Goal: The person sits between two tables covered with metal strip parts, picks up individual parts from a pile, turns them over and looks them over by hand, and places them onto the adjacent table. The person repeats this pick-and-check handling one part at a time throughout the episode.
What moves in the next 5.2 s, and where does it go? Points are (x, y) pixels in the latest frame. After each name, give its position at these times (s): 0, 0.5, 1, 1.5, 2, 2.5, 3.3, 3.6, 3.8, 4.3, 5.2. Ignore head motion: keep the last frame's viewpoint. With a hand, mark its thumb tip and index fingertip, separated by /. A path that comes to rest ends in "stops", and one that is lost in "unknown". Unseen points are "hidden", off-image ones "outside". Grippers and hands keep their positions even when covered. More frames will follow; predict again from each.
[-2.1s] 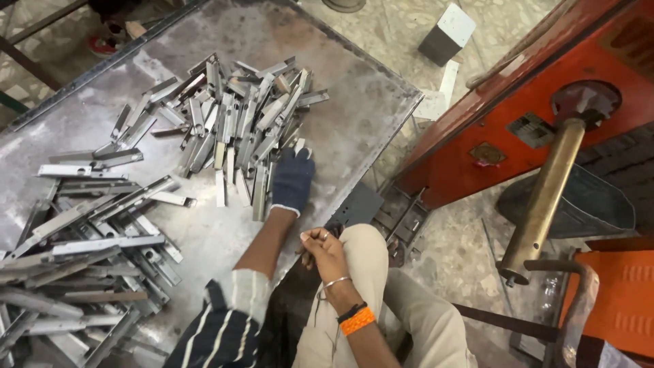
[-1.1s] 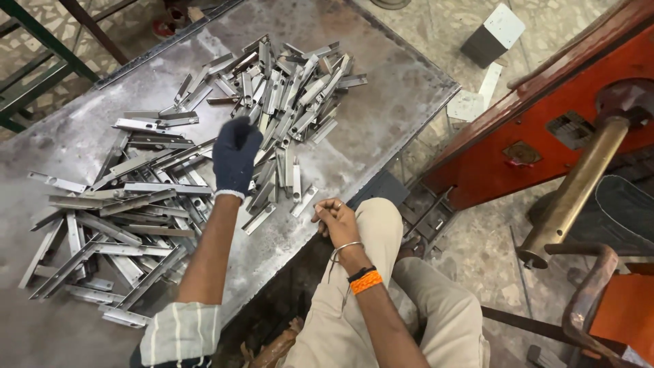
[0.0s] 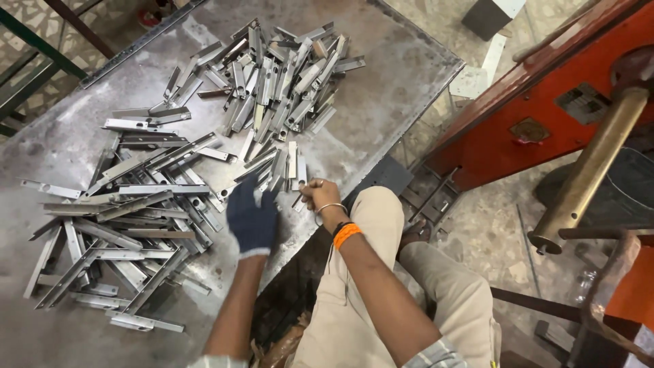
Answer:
short metal channel piece: (302, 182) (327, 173) (342, 190) (429, 301) outside outside outside outside outside outside outside
short metal channel piece: hidden (304, 185) (315, 173) (308, 195) stops
left hand: (269, 191)/(256, 178) (289, 197)/(259, 170) (305, 195)/(313, 182) (439, 298)/(442, 293) outside outside outside outside/(511, 365) outside outside outside
right hand: (301, 186)/(304, 191) (329, 188)/(326, 193) (340, 216)/(346, 220) (454, 347)/(457, 354) outside outside outside outside outside outside outside

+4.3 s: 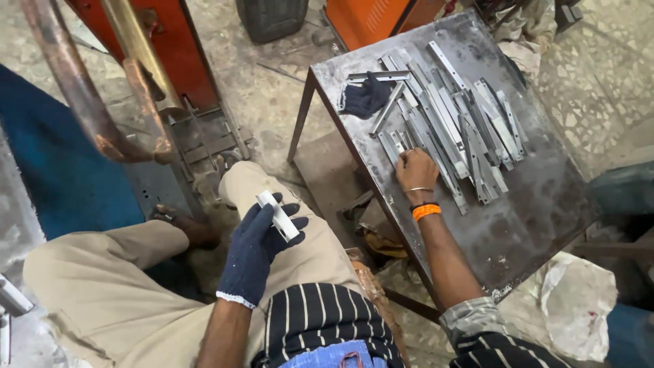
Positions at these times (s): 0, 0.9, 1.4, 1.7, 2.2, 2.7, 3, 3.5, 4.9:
short metal channel piece: (278, 216) (278, 220) (223, 222) (182, 230) (190, 244) (151, 244) (131, 241) (136, 233) (141, 243)
long metal strip: (390, 151) (390, 167) (344, 179) (246, 238) (238, 203) (175, 231) (155, 234) (164, 230) (167, 235)
left hand: (265, 207)/(280, 197) (266, 211)/(281, 201) (226, 214)/(231, 202) (164, 227)/(182, 216) (187, 239)/(190, 220) (142, 253)/(155, 227) (133, 254)/(149, 227) (135, 256)/(148, 226) (130, 251)/(162, 231)
right hand: (401, 159)/(402, 157) (392, 177)/(400, 174) (347, 194)/(354, 183) (262, 241)/(262, 236) (236, 225)/(229, 216) (188, 257)/(174, 232) (176, 270)/(153, 243) (186, 261)/(172, 239) (188, 268)/(171, 246)

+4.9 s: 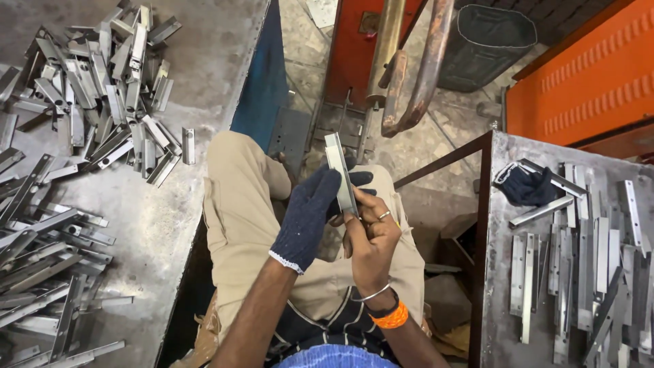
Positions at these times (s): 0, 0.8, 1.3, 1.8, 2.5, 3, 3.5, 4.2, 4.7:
short metal channel piece: (336, 174) (344, 174) (381, 177) (400, 166) (404, 131) (407, 98) (420, 124) (116, 193) hidden
long metal strip: (343, 180) (348, 182) (383, 188) (402, 174) (403, 143) (405, 115) (417, 141) (137, 195) (34, 232)
left hand: (334, 175)/(354, 175) (340, 186)/(352, 184) (380, 190)/(400, 177) (397, 158)/(411, 156) (391, 140)/(393, 135) (400, 164)/(395, 122) (411, 195)/(406, 150) (108, 184)/(128, 174) (198, 163)/(189, 168)
right hand: (348, 214)/(350, 190) (351, 212)/(356, 194) (379, 222)/(387, 201) (399, 193)/(406, 174) (392, 187)/(413, 148) (396, 167)/(412, 131) (406, 186)/(422, 151) (199, 217)/(193, 187) (240, 207)/(254, 207)

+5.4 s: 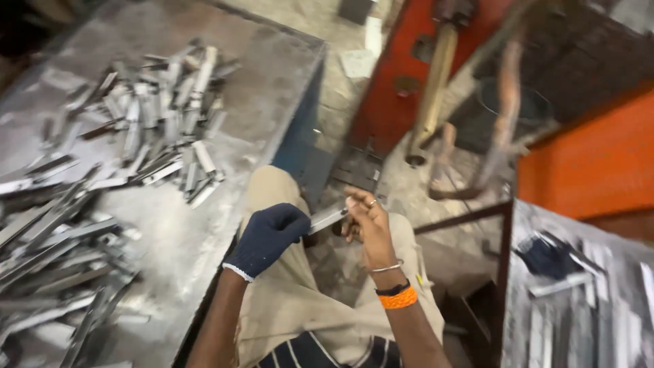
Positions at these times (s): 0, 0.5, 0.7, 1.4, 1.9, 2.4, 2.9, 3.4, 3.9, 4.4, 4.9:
short metal channel piece: (327, 219) (437, 259) (464, 276) (452, 268) (419, 249) (378, 230) (379, 222) (386, 223) (390, 224) (386, 221) (379, 221)
long metal strip: outside outside outside (553, 351) (478, 270) (374, 230) (377, 226) (383, 229) (387, 229) (383, 227) (375, 226)
left hand: (304, 223)/(306, 226) (427, 251)/(434, 240) (444, 262)/(451, 256) (427, 250)/(438, 247) (395, 235)/(408, 232) (362, 231)/(371, 233) (374, 233)/(374, 219) (378, 234)/(383, 222) (383, 235)/(389, 227) (382, 230)/(395, 233) (370, 226)/(382, 226)
right hand: (358, 203)/(353, 189) (442, 271)/(441, 271) (514, 298)/(513, 297) (560, 344)/(561, 347) (475, 281)/(489, 274) (388, 259)/(388, 241) (383, 261)/(390, 242) (388, 259)/(395, 242) (392, 261)/(398, 245) (389, 256)/(392, 239) (379, 262)/(385, 235)

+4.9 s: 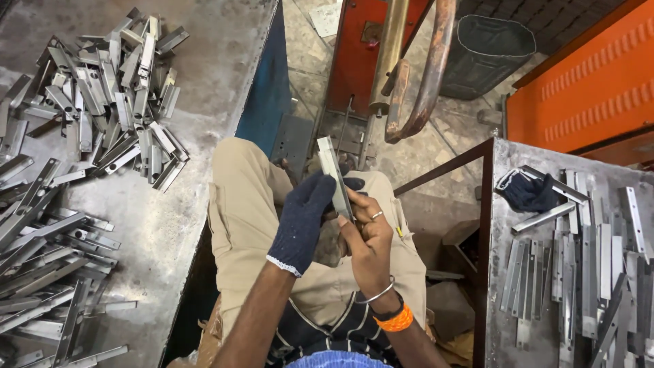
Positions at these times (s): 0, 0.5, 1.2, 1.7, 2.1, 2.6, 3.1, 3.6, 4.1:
short metal channel piece: (331, 174) (339, 174) (387, 168) (412, 168) (407, 150) (409, 104) (411, 125) (275, 149) outside
long metal strip: (336, 183) (344, 182) (389, 179) (414, 178) (409, 167) (408, 121) (410, 142) (283, 159) outside
left hand: (327, 182)/(341, 180) (338, 190)/(346, 184) (387, 184)/(404, 175) (409, 171)/(423, 179) (400, 158)/(411, 158) (409, 171)/(396, 126) (407, 193)/(397, 152) (281, 172)/(298, 168) (88, 227)/(100, 214)
right hand: (341, 217)/(344, 189) (350, 212)/(353, 194) (388, 214)/(397, 196) (413, 206)/(419, 186) (400, 215)/(417, 173) (398, 166)/(410, 141) (400, 187)/(414, 162) (299, 200)/(301, 186) (209, 243)/(206, 227)

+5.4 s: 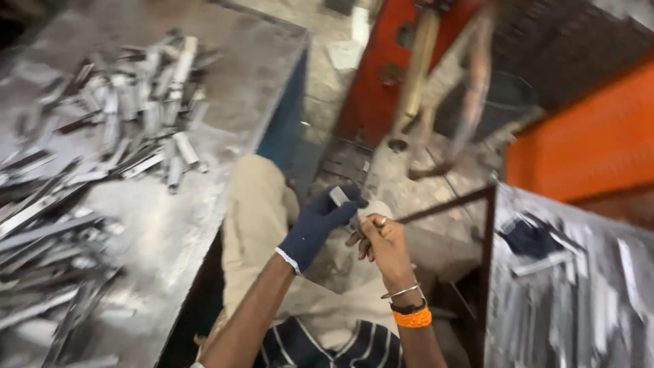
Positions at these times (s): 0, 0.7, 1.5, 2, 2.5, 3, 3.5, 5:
short metal channel piece: (344, 204) (401, 251) (367, 229) (362, 207) (370, 208) (374, 208) (368, 208) (394, 213)
long metal strip: hidden (520, 308) (389, 228) (370, 218) (376, 218) (381, 218) (377, 219) (403, 225)
left hand: (346, 203)/(352, 190) (401, 231)/(421, 238) (361, 223)/(374, 222) (359, 220)/(375, 218) (368, 227)/(377, 227) (374, 231)/(379, 231) (366, 223)/(377, 226) (394, 234)/(407, 231)
right hand: (363, 219)/(357, 233) (517, 317)/(527, 320) (385, 264)/(392, 235) (371, 254)/(376, 229) (380, 252)/(385, 234) (383, 254)/(389, 235) (378, 257)/(385, 233) (397, 261)/(404, 245)

